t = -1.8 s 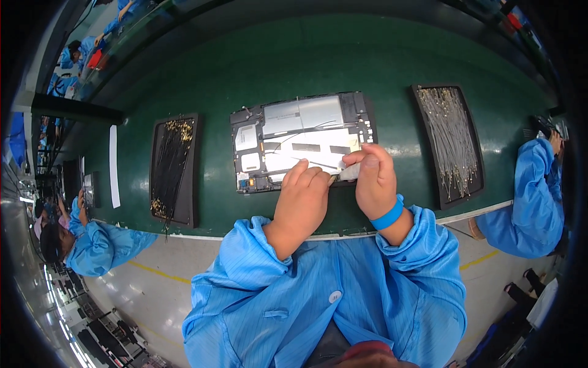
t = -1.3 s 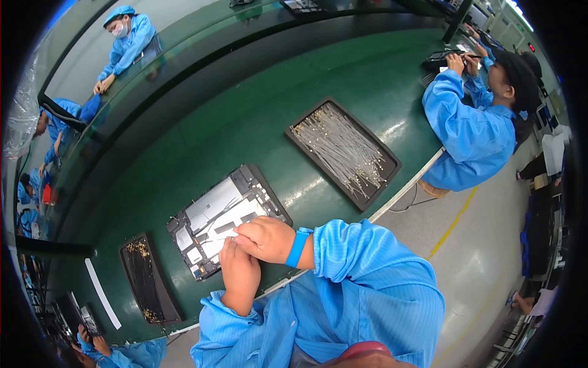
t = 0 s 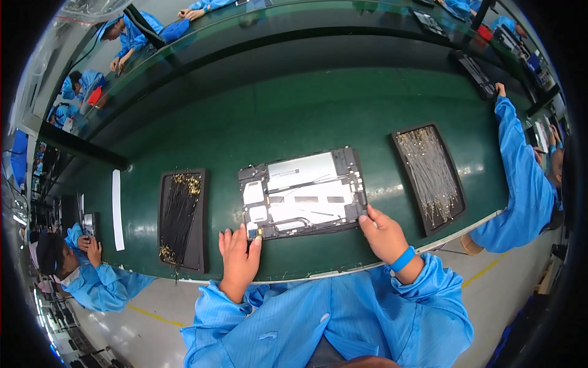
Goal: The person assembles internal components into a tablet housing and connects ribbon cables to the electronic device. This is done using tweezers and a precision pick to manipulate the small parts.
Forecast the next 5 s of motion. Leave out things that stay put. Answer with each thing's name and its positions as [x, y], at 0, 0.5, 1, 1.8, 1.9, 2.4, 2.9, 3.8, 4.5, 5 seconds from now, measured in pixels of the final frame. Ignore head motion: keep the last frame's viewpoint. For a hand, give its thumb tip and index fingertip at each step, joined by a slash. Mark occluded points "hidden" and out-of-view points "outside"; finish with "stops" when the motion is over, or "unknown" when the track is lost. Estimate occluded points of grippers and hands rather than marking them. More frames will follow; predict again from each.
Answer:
open tablet housing on black foam pad: [301, 194] [287, 197] [276, 200] [271, 205] [270, 205] [271, 205] [276, 201] [284, 201] [297, 193] [300, 193]
white-handled precision tool: [371, 221] [381, 233] [381, 230] [382, 230] [382, 231] [382, 232] [381, 237] [378, 241] [376, 245] [374, 247]
left hand: [258, 241]/[243, 225] [263, 239]/[246, 225] [263, 240]/[248, 225] [265, 237]/[248, 223] [265, 238]/[247, 223] [258, 242]/[249, 229] [262, 241]/[253, 234] [259, 238]/[250, 232] [254, 238]/[245, 228] [254, 237]/[243, 226]
right hand: [364, 219]/[367, 209] [378, 201]/[373, 206] [380, 200]/[375, 203] [380, 199]/[376, 202] [380, 198]/[376, 201] [381, 198]/[377, 201] [378, 201]/[375, 202] [373, 202]/[373, 201] [370, 209]/[369, 208] [367, 207]/[367, 205]

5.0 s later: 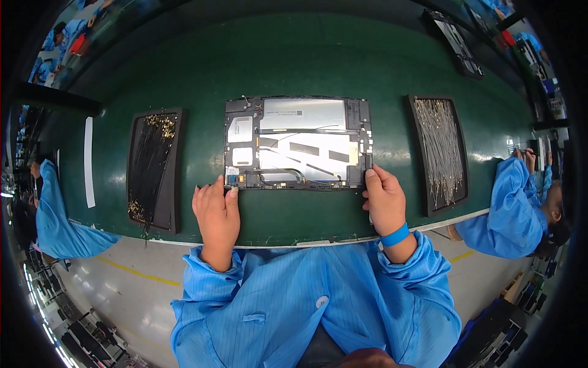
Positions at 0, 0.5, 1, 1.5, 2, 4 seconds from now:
open tablet housing on black foam pad: [299, 144] [300, 143] [286, 130] [97, 20] [81, 32] [81, 32]
white-handled precision tool: [371, 218] hidden hidden hidden hidden [301, 227]
left hand: [233, 192]/[221, 179] [233, 192]/[221, 178] [230, 172]/[217, 159] [237, 152]/[222, 147] [240, 153]/[224, 147] unknown
right hand: [370, 171]/[368, 169] [366, 176]/[369, 168] [344, 190]/[360, 165] [315, 59]/[333, 50] [297, 44]/[302, 32] [289, 207]/[282, 200]

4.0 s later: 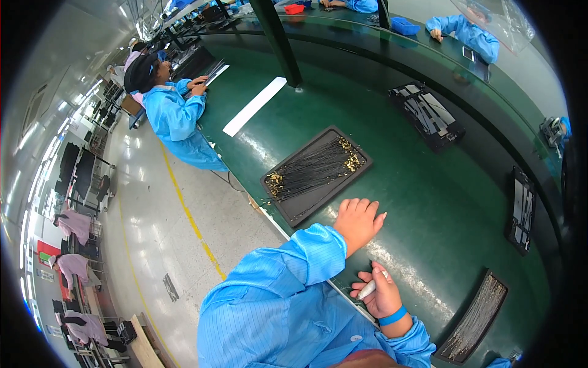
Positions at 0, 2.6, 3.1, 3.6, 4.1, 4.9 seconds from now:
white-handled precision tool: [369, 287] hidden hidden hidden hidden [455, 263]

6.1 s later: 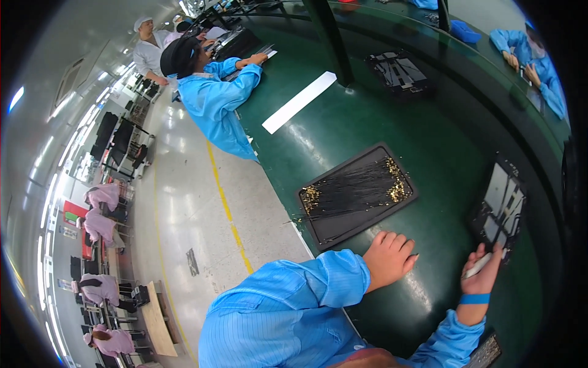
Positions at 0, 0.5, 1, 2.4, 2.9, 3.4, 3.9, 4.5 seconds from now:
open tablet housing on black foam pad: [501, 207] [454, 285] [420, 317] [408, 302] stops
white-handled precision tool: [480, 265] [410, 334] [347, 329] [346, 336] [342, 332] [341, 333] [344, 326] [348, 351]
thin black antenna cable: hidden hidden hidden [301, 186] [328, 168] [327, 143] hidden hidden
left hand: [415, 259]/[414, 244] [409, 300]/[410, 283] [408, 290]/[415, 290] [287, 193]/[296, 193] [302, 164]/[311, 163] [292, 125]/[296, 123] [348, 255]/[353, 240] [341, 327]/[355, 322]
right hand: [497, 242]/[487, 247] [445, 312]/[427, 313] [350, 331]/[351, 323] [348, 318]/[342, 311] [348, 309]/[341, 305] [347, 311]/[340, 305] [356, 302]/[349, 297] [356, 327]/[346, 325]

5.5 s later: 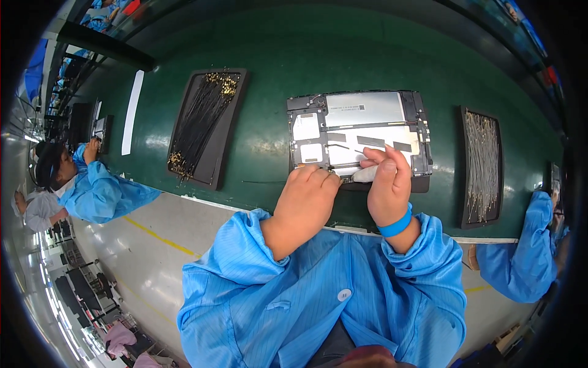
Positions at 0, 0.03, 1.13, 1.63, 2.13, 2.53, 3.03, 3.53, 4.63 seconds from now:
white-handled precision tool: [365, 174] [365, 174] [354, 163] [354, 166] [331, 151] hidden hidden hidden [375, 239]
thin black antenna cable: [274, 182] [274, 182] [274, 180] [313, 201] [329, 192] [336, 134] [328, 122] stops
thin gray antenna cable: hidden hidden hidden hidden hidden hidden hidden [480, 174] [331, 204]
left hand: [333, 188]/[336, 181] [333, 189]/[337, 181] [287, 175]/[299, 189] [307, 202]/[311, 208] [323, 187]/[323, 202] [306, 171]/[325, 192] [282, 157]/[311, 183] [284, 164]/[313, 184] [352, 237]/[358, 225]
right hand: [382, 165]/[383, 146] [380, 166]/[382, 147] [367, 124]/[358, 127] [367, 131]/[360, 124] [327, 150]/[325, 139] [355, 136]/[355, 137] [482, 206]/[486, 206] [481, 201]/[484, 201] [371, 245]/[367, 245]

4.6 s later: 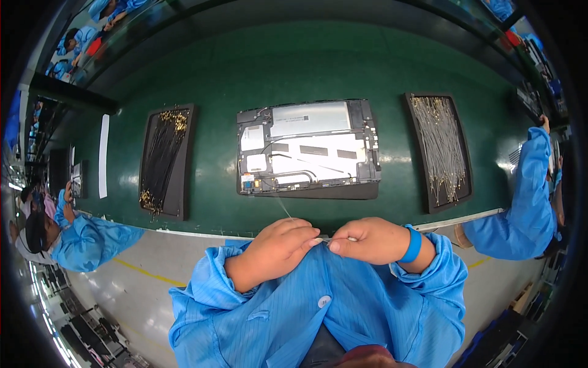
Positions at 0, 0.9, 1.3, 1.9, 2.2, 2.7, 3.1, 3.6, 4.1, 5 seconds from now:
open tablet housing on black foam pad: [308, 147] [308, 147] [308, 147] [308, 147] [308, 147] [308, 147] [309, 145] [310, 155] [311, 154] [306, 93]
white-handled precision tool: [338, 240] [380, 198] [364, 178] [361, 177] [357, 177] [353, 174] hidden hidden hidden [376, 161]
thin gray antenna cable: [288, 214] [279, 173] [278, 174] [277, 175] [279, 173] [277, 176] hidden hidden hidden hidden
left hand: [315, 242]/[318, 230] [330, 192]/[331, 184] [330, 186]/[330, 180] [330, 187]/[329, 180] [330, 187]/[330, 179] [327, 187]/[329, 178] [250, 175]/[237, 162] [247, 184]/[236, 173] unknown
right hand: [333, 246]/[333, 247] [386, 159]/[378, 157] [384, 164]/[383, 149] [378, 168]/[379, 155] [367, 167]/[367, 157] [361, 152]/[359, 145] [390, 169]/[392, 163] [378, 193]/[377, 188] [379, 182]/[378, 178] [362, 112]/[357, 128]

